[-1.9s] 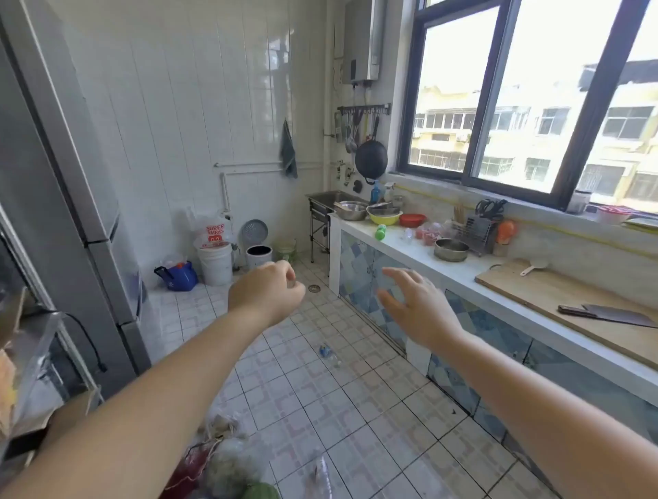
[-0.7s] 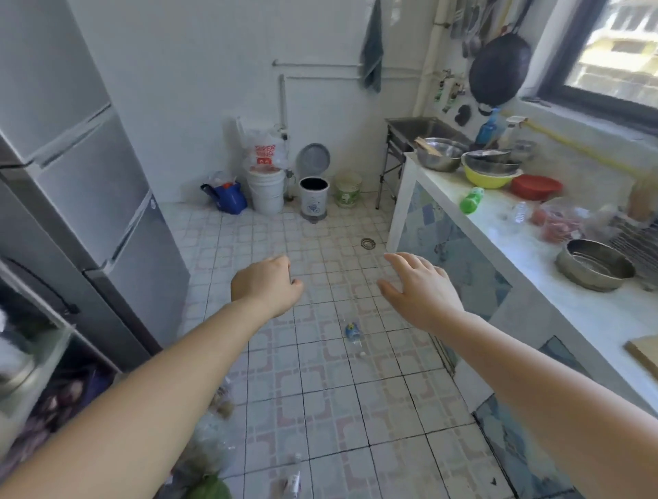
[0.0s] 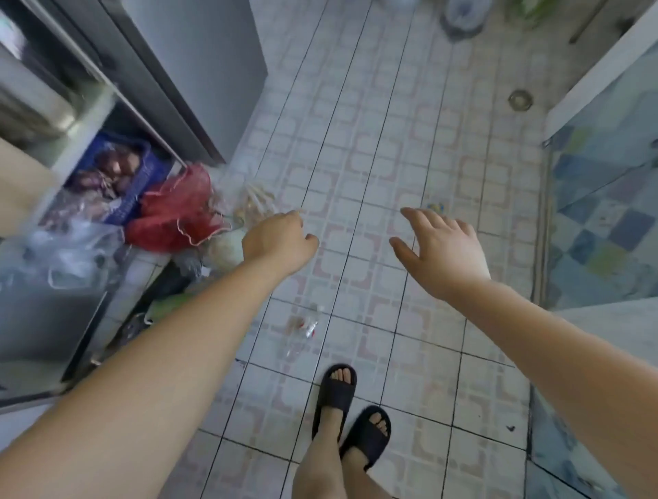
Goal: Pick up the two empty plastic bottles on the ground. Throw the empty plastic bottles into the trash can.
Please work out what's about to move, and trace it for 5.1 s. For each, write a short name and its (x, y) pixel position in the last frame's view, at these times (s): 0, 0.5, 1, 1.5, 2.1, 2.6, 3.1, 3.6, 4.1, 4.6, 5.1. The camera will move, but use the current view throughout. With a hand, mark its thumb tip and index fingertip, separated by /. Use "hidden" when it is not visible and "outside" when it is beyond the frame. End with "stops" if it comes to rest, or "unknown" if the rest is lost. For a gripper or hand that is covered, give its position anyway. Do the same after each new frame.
clear bottle with red and white label: (304, 330) (304, 330) (311, 331) (326, 248) (406, 114) (440, 105) (400, 171) (390, 195) (433, 112) outside outside
clear bottle with blue lemon label: (436, 209) (436, 209) (436, 209) (436, 209) (436, 209) (436, 209) (436, 209) (434, 213) (507, 128) outside outside
left hand: (311, 229)/(300, 219) (301, 318)/(297, 313) (313, 334)/(301, 324) (333, 254)/(318, 241) (423, 112)/(398, 102) (457, 99)/(434, 94) (411, 173)/(397, 165) (400, 198)/(388, 190) (446, 116)/(431, 106) outside outside
right hand: (394, 235)/(405, 206) (352, 300)/(358, 287) (352, 295)/(358, 284) (398, 255)/(406, 245) (519, 122)/(535, 112) (505, 134)/(519, 130) (445, 198)/(458, 196) (429, 223)/(444, 216) (499, 138)/(522, 129) outside outside

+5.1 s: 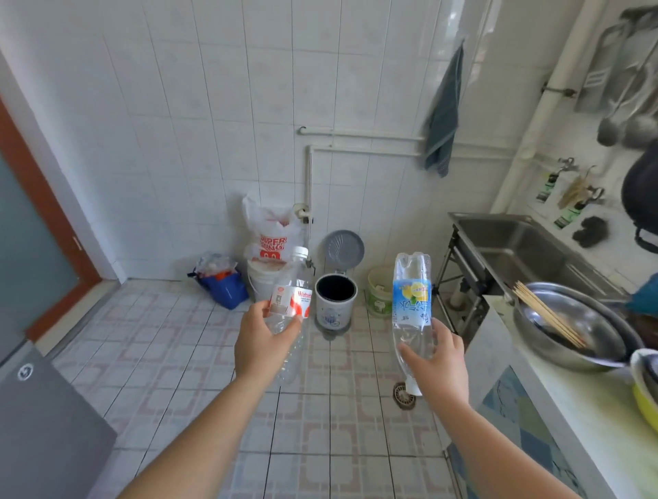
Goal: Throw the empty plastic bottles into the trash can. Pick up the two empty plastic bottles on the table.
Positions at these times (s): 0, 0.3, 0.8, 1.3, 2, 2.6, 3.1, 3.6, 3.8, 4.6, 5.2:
clear bottle with red and white label: (289, 309) (295, 269) (318, 235) (329, 232) (323, 267) (330, 306) stops
clear bottle with blue lemon label: (412, 313) (382, 267) (384, 228) (375, 218) (350, 253) (342, 289) (340, 295) stops
left hand: (300, 311)/(275, 302) (301, 254)/(284, 254) (330, 216)/(316, 216) (341, 211)/(328, 212) (326, 238)/(324, 244) (332, 277)/(328, 284) (329, 280)/(323, 283) (332, 228)/(329, 226) (342, 205)/(339, 201) (473, 201)/(478, 189) outside
right hand: (400, 342)/(432, 315) (372, 285)/(397, 267) (379, 235)/(395, 228) (371, 218)/(383, 215) (344, 243)/(355, 246) (342, 277)/(345, 282) (344, 282)/(344, 282) (355, 230)/(359, 227) (368, 204)/(372, 200) (507, 221)/(530, 209) outside

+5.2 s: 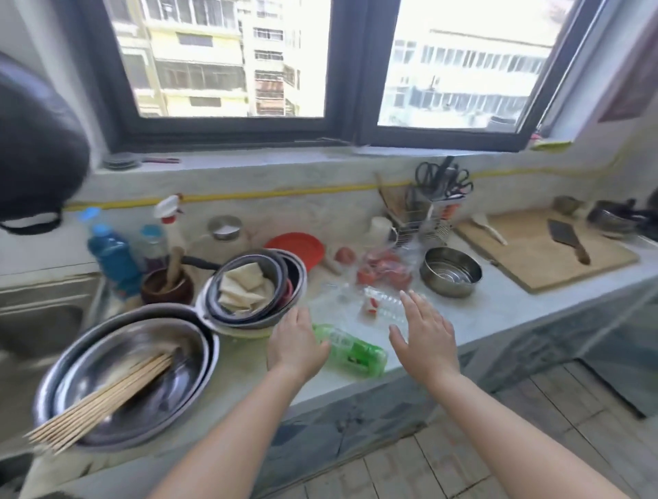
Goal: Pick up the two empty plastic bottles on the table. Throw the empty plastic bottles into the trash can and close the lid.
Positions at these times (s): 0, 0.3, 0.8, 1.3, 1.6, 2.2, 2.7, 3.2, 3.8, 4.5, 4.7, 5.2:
green plastic bottle: (352, 351) (352, 351) (350, 349) (343, 329) (296, 333) hidden hidden hidden hidden outside outside outside
clear bottle with red and white label: (378, 305) (378, 305) (371, 293) (359, 276) (302, 274) outside hidden hidden hidden outside outside outside
left hand: (327, 333)/(305, 305) (347, 327)/(315, 322) (355, 324)/(322, 344) (352, 310)/(319, 323) (311, 317)/(265, 327) unknown
right hand: (392, 322)/(403, 289) (393, 304)/(402, 280) (382, 300)/(381, 282) (368, 289)/(367, 264) (316, 296)/(313, 263) outside unknown

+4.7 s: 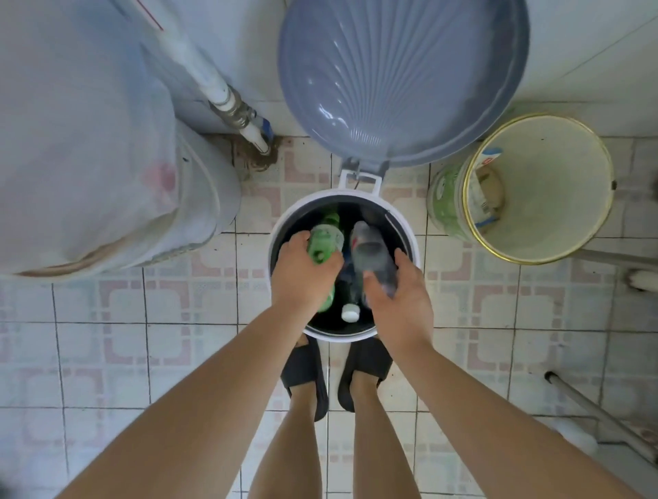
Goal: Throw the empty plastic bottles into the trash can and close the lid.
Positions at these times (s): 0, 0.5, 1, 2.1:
green plastic bottle: (324, 259) (301, 249) (301, 249) hidden
clear bottle with red and white label: (373, 259) (360, 236) (360, 236) hidden
gray trash can lid: (403, 68) (403, 68) (403, 68) (355, 245)
left hand: (338, 250)/(310, 231) (277, 241)/(265, 209) (250, 167)/(227, 85) (244, 354)/(193, 263)
right hand: (370, 271)/(400, 243) (394, 242)/(409, 201) (452, 61)/outside (401, 460)/(397, 377)

